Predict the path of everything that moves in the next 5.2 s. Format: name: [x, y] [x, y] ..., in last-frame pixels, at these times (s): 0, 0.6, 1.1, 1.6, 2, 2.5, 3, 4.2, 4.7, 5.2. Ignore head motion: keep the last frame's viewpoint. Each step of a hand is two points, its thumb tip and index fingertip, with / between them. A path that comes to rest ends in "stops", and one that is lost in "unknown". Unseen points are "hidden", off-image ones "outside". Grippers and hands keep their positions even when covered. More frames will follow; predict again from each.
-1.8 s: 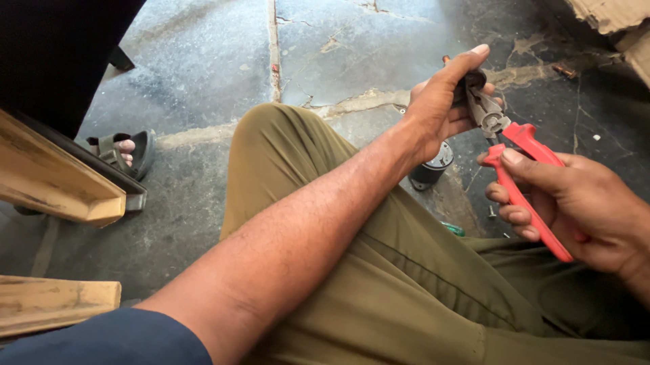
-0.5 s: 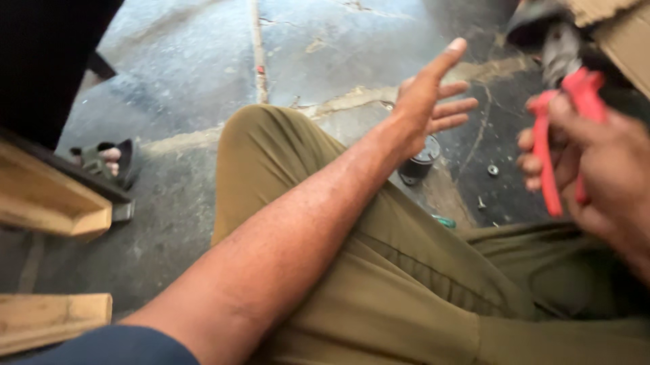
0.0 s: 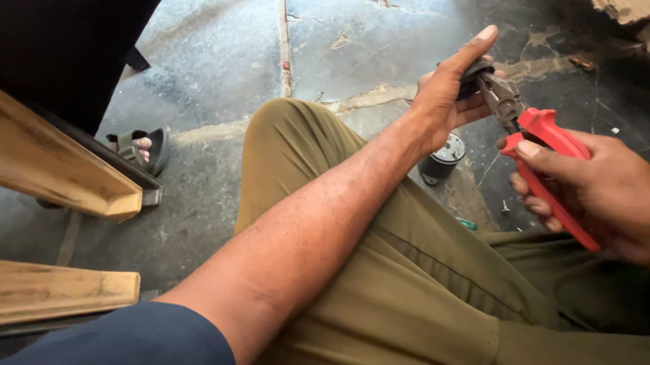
red-handled pliers: [528, 137] [532, 139] [536, 143] [555, 140] [553, 137] [564, 130] [557, 128] [566, 127] stops
black round solenoid cap with terminal studs: [474, 78] [476, 82] [476, 85] [494, 83] [495, 80] [467, 67] [479, 66] stops
left hand: [487, 35]/[487, 65] [500, 53]/[487, 74] [503, 61]/[490, 75] [518, 57]/[507, 79] [512, 50]/[504, 71] [467, 29]/[481, 55] [492, 21]/[501, 48] [491, 21]/[497, 43] [492, 19]/[497, 40] [490, 20]/[500, 46]
right hand: [525, 150]/[515, 162] [525, 152]/[520, 166] [528, 157]/[523, 168] [541, 147]/[541, 168] [546, 144]/[528, 155] [595, 119]/[526, 138] [590, 117]/[521, 136] [587, 125]/[524, 135] [587, 113]/[521, 137] [589, 113]/[516, 130]

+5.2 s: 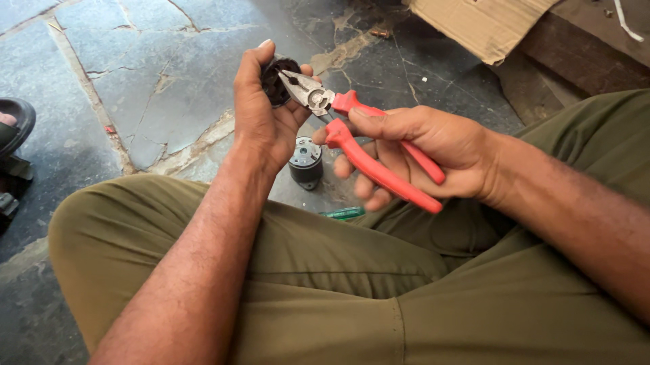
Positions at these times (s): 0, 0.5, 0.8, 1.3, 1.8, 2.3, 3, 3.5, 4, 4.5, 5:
red-handled pliers: [349, 122] [358, 121] [353, 121] [350, 124] [350, 118] [361, 111] [379, 66] [395, 56] [396, 66] [392, 68] [388, 80]
black round solenoid cap with terminal studs: [278, 81] [285, 81] [278, 79] [289, 79] [292, 81] [272, 77] [298, 74] [291, 65] [294, 66] [300, 69] [300, 73]
left hand: [264, 45]/[288, 62] [274, 48]/[290, 68] [265, 45]/[285, 66] [280, 47]/[291, 66] [281, 44]/[296, 66] [269, 46]/[273, 60] [329, 84]/[285, 43] [314, 79]/[299, 42] [315, 86]/[298, 33] [317, 96]/[299, 38] [315, 95]/[293, 36]
right hand: [359, 106]/[320, 138] [365, 118]/[335, 143] [360, 108]/[336, 138] [358, 111]/[333, 140] [353, 109]/[329, 133] [361, 104]/[348, 124] [365, 88]/[368, 88] [385, 86]/[381, 63] [406, 105]/[374, 35] [417, 94]/[364, 41] [417, 112]/[370, 57]

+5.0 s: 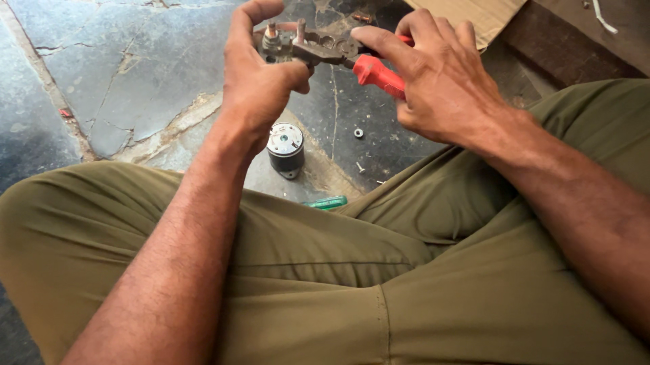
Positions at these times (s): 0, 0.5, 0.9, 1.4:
red-handled pliers: [378, 61] [363, 62] [393, 23] [376, 38]
black round solenoid cap with terminal studs: [287, 49] [282, 31] [263, 32] [262, 33]
left hand: [303, 74]/[279, 9] outside outside/[288, 21] outside/[292, 10]
right hand: [406, 95]/[360, 34] [363, 90]/[355, 46] [374, 50]/outside [356, 61]/[366, 14]

